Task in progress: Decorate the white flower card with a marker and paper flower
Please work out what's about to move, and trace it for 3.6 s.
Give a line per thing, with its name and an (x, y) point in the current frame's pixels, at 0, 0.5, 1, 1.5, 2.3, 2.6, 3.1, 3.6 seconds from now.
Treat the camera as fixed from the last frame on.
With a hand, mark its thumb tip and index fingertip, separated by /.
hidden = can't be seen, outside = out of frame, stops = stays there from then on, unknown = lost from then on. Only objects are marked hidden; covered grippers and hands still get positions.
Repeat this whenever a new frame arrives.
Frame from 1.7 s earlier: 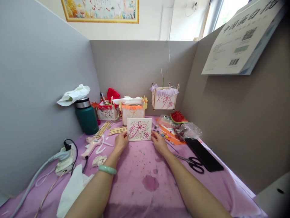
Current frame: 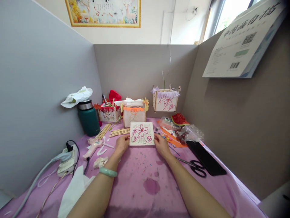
white card with pink flower drawing: (142, 133) (142, 137) (142, 146) (143, 155) stops
white marker with green tip: hidden hidden (172, 158) (173, 158) (149, 139) (154, 137) (154, 136) (154, 134)
white marker cap: hidden hidden (164, 149) (163, 149) (141, 142) (144, 144) (145, 143) (145, 141)
right hand: (155, 140)/(152, 134) (155, 140)/(154, 135) (167, 133)/(165, 134) (167, 153)/(168, 152) (153, 136)/(153, 136) (148, 136)/(147, 141) (150, 134)/(149, 140) (149, 132)/(148, 138)

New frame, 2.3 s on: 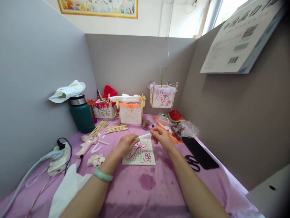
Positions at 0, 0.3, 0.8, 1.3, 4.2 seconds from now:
white marker with green tip: (146, 135) (150, 133) (150, 132) (150, 131) (139, 133)
white marker cap: (137, 138) (140, 140) (141, 140) (142, 138) (123, 135)
left hand: (139, 140)/(140, 139) (143, 141)/(140, 145) (144, 140)/(140, 145) (143, 138)/(142, 141) (125, 134)/(126, 139)
right hand: (149, 132)/(149, 133) (145, 133)/(143, 138) (146, 130)/(145, 136) (145, 129)/(144, 134) (134, 135)/(134, 137)

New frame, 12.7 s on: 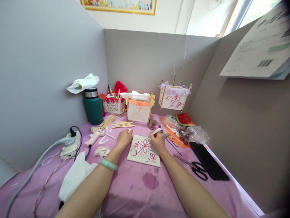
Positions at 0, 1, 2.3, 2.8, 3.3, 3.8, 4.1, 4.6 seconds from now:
white marker with green tip: (155, 131) (158, 131) (157, 131) (150, 133) (145, 136) stops
right hand: (152, 133)/(151, 134) (154, 131)/(153, 133) (153, 131)/(152, 133) (145, 135)/(144, 136) (140, 138)/(140, 140) stops

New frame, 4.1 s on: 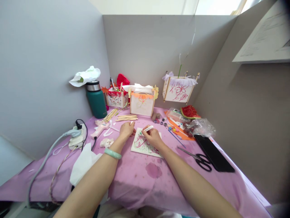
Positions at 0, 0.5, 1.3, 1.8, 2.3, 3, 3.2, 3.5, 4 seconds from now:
white marker with green tip: (148, 129) (148, 129) (147, 129) (148, 129) (147, 130) (157, 123) (165, 119) (165, 125) (161, 126)
white marker cap: (131, 123) (131, 123) (131, 123) (131, 123) (131, 123) (132, 120) (136, 119) (144, 126) (146, 128)
left hand: (134, 123)/(136, 128) (134, 123)/(135, 128) (134, 123)/(135, 128) (134, 123)/(135, 128) (134, 123)/(136, 128) (135, 119)/(135, 124) (138, 120)/(139, 121) (146, 128)/(148, 125) (149, 130)/(151, 129)
right hand: (144, 131)/(144, 133) (143, 131)/(143, 133) (143, 132)/(144, 134) (143, 131)/(144, 134) (143, 132)/(143, 135) (152, 123)/(151, 122) (161, 118)/(159, 118) (162, 122)/(158, 124) (159, 122)/(158, 128)

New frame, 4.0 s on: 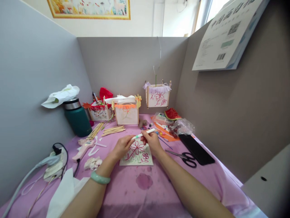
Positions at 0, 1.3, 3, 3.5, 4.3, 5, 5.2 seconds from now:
white card with pink flower drawing: (137, 152) (137, 152) (135, 131) (135, 130) (135, 130) (135, 137) (134, 137)
white marker cap: (134, 138) (148, 135) hidden hidden hidden hidden hidden
left hand: (135, 140)/(137, 138) (122, 138)/(123, 140) (121, 137)/(124, 133) (122, 136)/(124, 132) (121, 136)/(124, 131) (121, 137)/(121, 134) (122, 138)/(122, 134)
right hand: (142, 131)/(143, 136) (152, 135)/(155, 138) (148, 137)/(146, 133) stops

